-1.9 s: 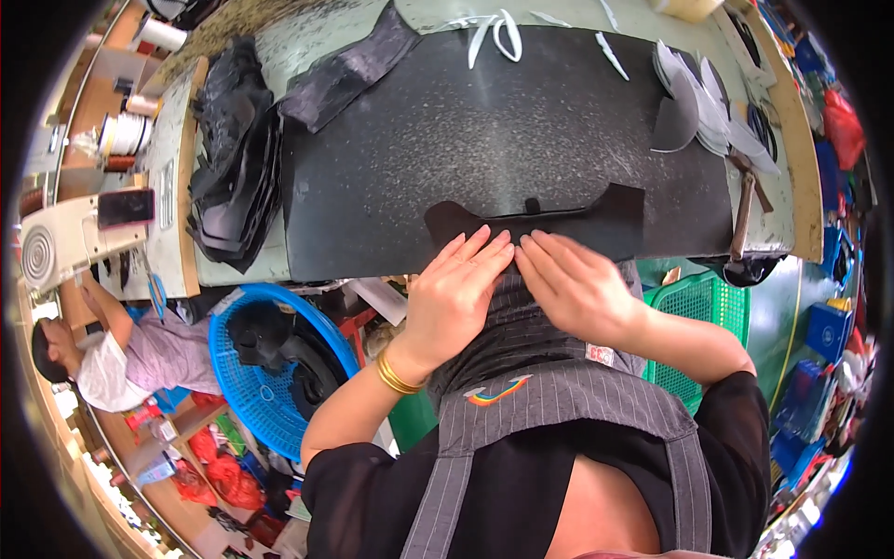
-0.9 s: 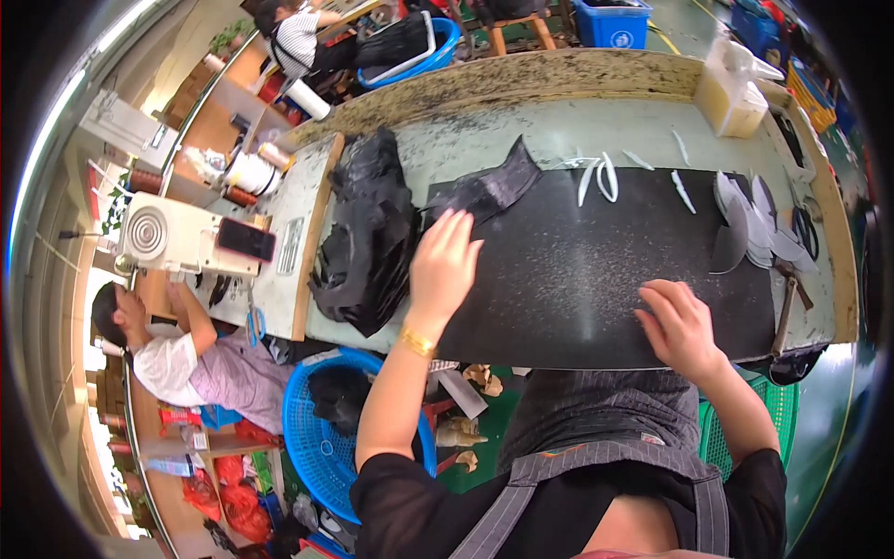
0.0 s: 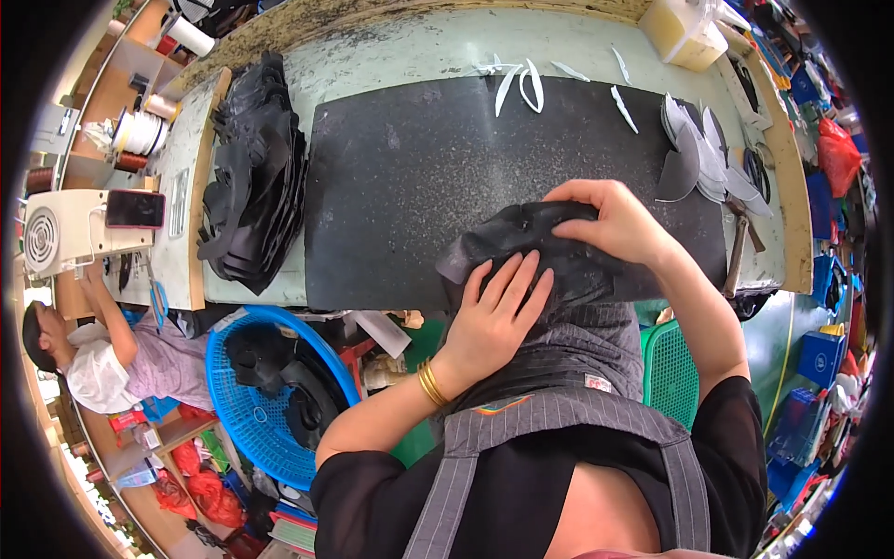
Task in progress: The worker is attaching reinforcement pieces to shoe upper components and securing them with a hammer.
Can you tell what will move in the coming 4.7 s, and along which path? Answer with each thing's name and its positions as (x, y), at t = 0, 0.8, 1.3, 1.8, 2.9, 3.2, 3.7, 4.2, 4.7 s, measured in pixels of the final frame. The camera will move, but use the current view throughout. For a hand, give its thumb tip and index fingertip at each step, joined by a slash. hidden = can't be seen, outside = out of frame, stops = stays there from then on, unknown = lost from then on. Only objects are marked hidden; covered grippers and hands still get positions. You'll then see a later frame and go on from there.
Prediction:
black shoe upper piece: (531, 254) (525, 253) (565, 258) (550, 222) stops
grey half-moon reinforcement piece: (679, 166) (679, 166) (679, 166) (679, 166) (544, 252) (547, 256) (548, 257) (571, 227) (554, 248)
left hand: (524, 309)/(544, 276) (490, 262)/(485, 246) (526, 264)/(521, 249) (510, 216)/(499, 166) (495, 253)/(487, 236) (502, 258)/(498, 247) (502, 271)/(508, 253) (516, 249)/(532, 212) (507, 278)/(527, 246)
right hand: (560, 235)/(544, 207) (505, 285)/(512, 261) (536, 272)/(542, 266) (664, 259)/(666, 231) (561, 245)/(572, 242) (562, 251)/(572, 247) (563, 249)/(572, 247) (566, 287)/(574, 235) (558, 287)/(553, 262)

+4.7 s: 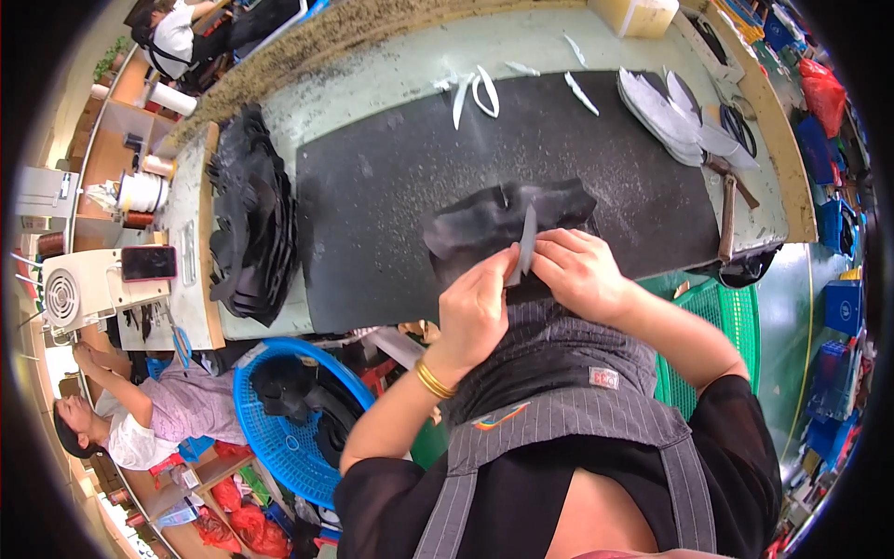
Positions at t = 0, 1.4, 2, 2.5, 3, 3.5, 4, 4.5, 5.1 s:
grey half-moon reinforcement piece: (527, 245) (555, 259) (520, 273) (520, 273) (502, 285) (515, 277) (534, 267) (552, 258) (523, 275)
thin white padding strip: (522, 68) (513, 66) (551, 88) (552, 267) (506, 265) (512, 256) (510, 251) stops
left hand: (489, 280)/(501, 247) (528, 288)/(533, 263) (490, 132)/(491, 113) (524, 331)/(515, 303) (516, 322)/(511, 296) (535, 336)/(516, 297) (566, 326)/(522, 259) (534, 297)/(518, 251) (487, 234)/(495, 172)
right hand: (540, 281)/(531, 258) (494, 93)/(504, 91) (563, 105)/(560, 97) (557, 265)/(557, 253) (509, 265)/(516, 256) (532, 257)/(532, 244) (539, 246)/(545, 235) (548, 229)/(577, 216) (542, 244)/(527, 197)

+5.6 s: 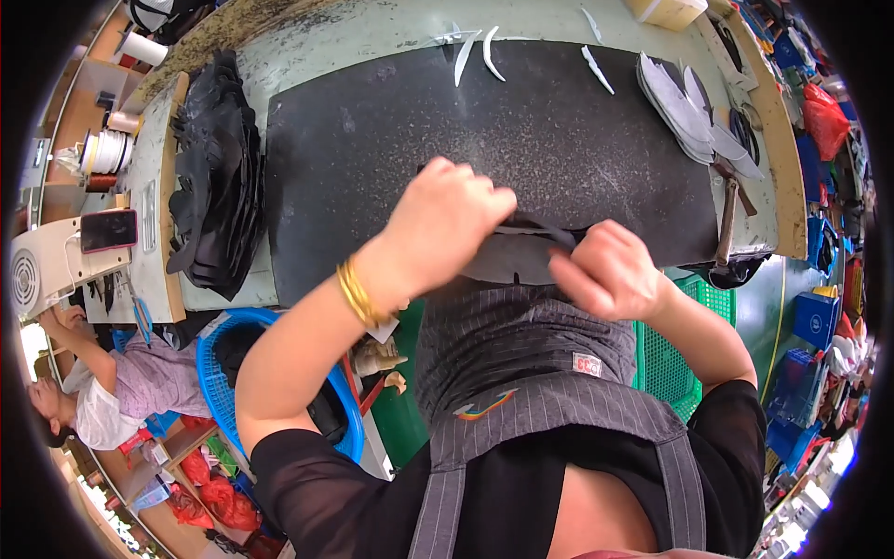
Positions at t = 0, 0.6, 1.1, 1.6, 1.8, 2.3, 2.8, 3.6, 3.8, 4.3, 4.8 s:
black shoe upper piece: (520, 226) (517, 255) (516, 251) (515, 251) (517, 246) (515, 248) (518, 254) (529, 255) (517, 255) (527, 256) (533, 250)
left hand: (484, 231)/(488, 216) (483, 256)/(490, 237) (491, 259)/(498, 237) (484, 273)/(497, 240) (484, 284)/(504, 254) (498, 292)/(507, 269) (543, 282)/(530, 280) (552, 286)/(554, 263) (553, 287)/(553, 265) (549, 285)/(550, 266) (550, 282)/(561, 243)
right hand: (563, 271)/(549, 253) (550, 272)/(524, 230) (550, 271)/(529, 232) (556, 277)/(529, 238) (562, 284)/(528, 253) (557, 295)/(529, 262) (601, 248)/(613, 247) (607, 237)/(598, 242) (577, 267)/(580, 257) (579, 234)/(597, 236) (569, 211)/(577, 211)

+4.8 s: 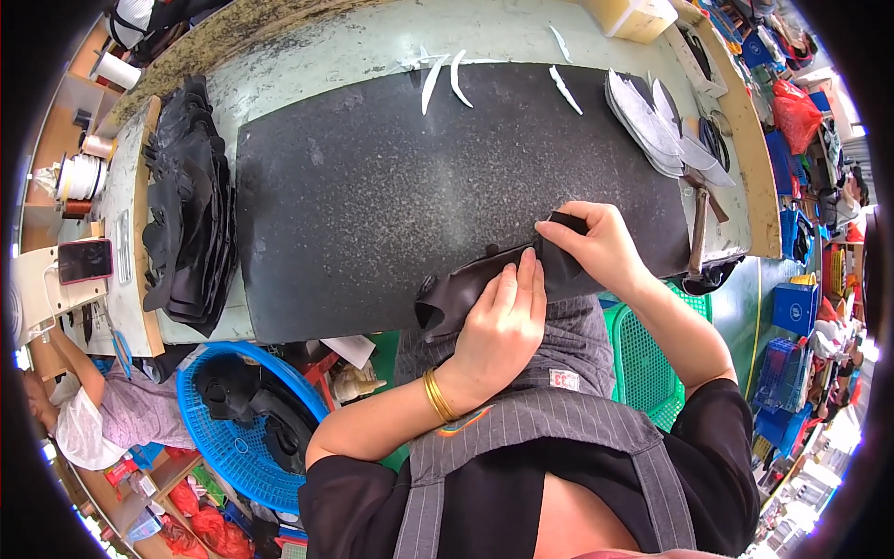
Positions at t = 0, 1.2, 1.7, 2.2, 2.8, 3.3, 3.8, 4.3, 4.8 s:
black shoe upper piece: (503, 273) (496, 272) (488, 281) (493, 275) (477, 262) (465, 263) (493, 271) (483, 267) (486, 260)
left hand: (521, 303)/(531, 265) (503, 313)/(513, 284) (491, 331)/(510, 306) (428, 315)/(408, 296) (464, 321)/(452, 290) (463, 304)/(451, 274) (402, 247)/(408, 266) (425, 257)/(417, 268) (419, 262)/(408, 257)
right hand: (538, 232)/(546, 231) (549, 301)/(526, 272) (554, 305)/(540, 294) (468, 344)/(463, 301) (472, 261)/(487, 271) (461, 262)/(479, 268) (464, 312)/(455, 292) (458, 312)/(442, 282) (461, 312)/(439, 278)

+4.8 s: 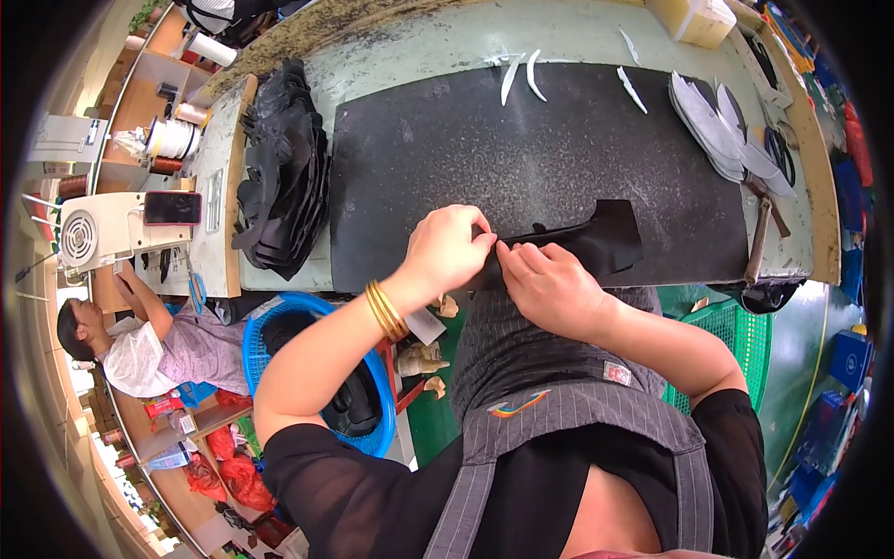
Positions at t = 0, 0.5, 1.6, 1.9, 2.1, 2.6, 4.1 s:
left hand: (490, 237)/(481, 233) (481, 244)/(470, 232) (520, 312)/(525, 274) (542, 301)/(545, 281) (548, 294)/(549, 275) (539, 305)/(540, 291) (539, 297)/(554, 273)
right hand: (524, 289)/(507, 254) (517, 292)/(492, 243) (565, 311)/(544, 286) (572, 296)/(568, 272) (568, 292)/(566, 279) (577, 303)/(569, 287) (590, 300)/(586, 248)

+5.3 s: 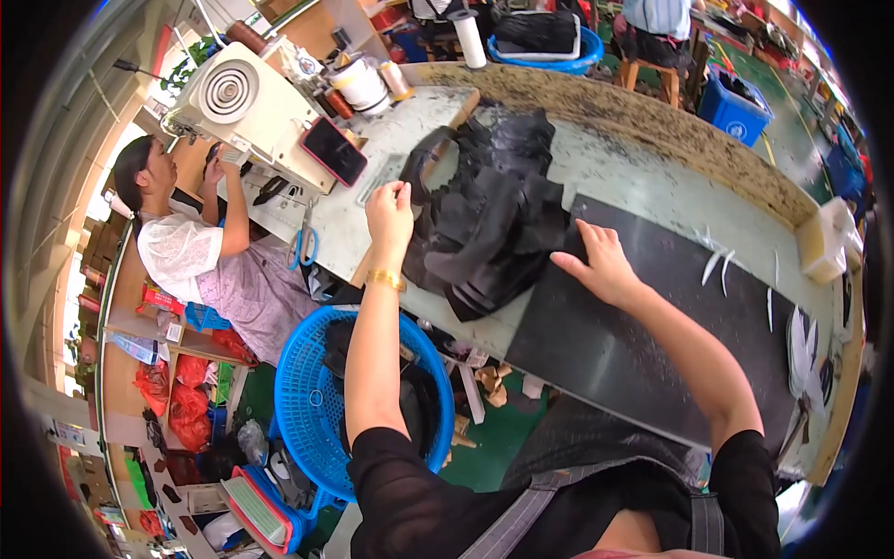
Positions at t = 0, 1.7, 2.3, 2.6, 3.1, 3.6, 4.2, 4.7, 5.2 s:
stack of black shoe uppers: (486, 245) (498, 321) (462, 420) (407, 420) (391, 436) hidden hidden hidden hidden
bunch of white padding strips: (715, 260) (715, 260) (715, 260) (715, 260) (715, 260) (697, 260) (770, 256) (756, 267) (756, 267)
thin white padding strip: (777, 266) (777, 266) (777, 266) (777, 266) (777, 266) (777, 266) (741, 270) (774, 242) (774, 242)
left hand: (415, 190)/(404, 192) (452, 303)/(451, 282) (480, 424)/(460, 384) (412, 419)/(397, 404) (395, 428)/(359, 408) (663, 274)/(664, 243) (714, 266)/(714, 258) (755, 243)/(751, 234) (752, 305)/(758, 302)
right hand: (551, 263)/(578, 229) (538, 327)/(514, 281) (495, 393)/(491, 355) (424, 416)/(427, 393) (714, 339)/(719, 330) (699, 248)/(700, 236) (783, 237)/(779, 234) (795, 255)/(794, 253) (776, 378)/(791, 355)

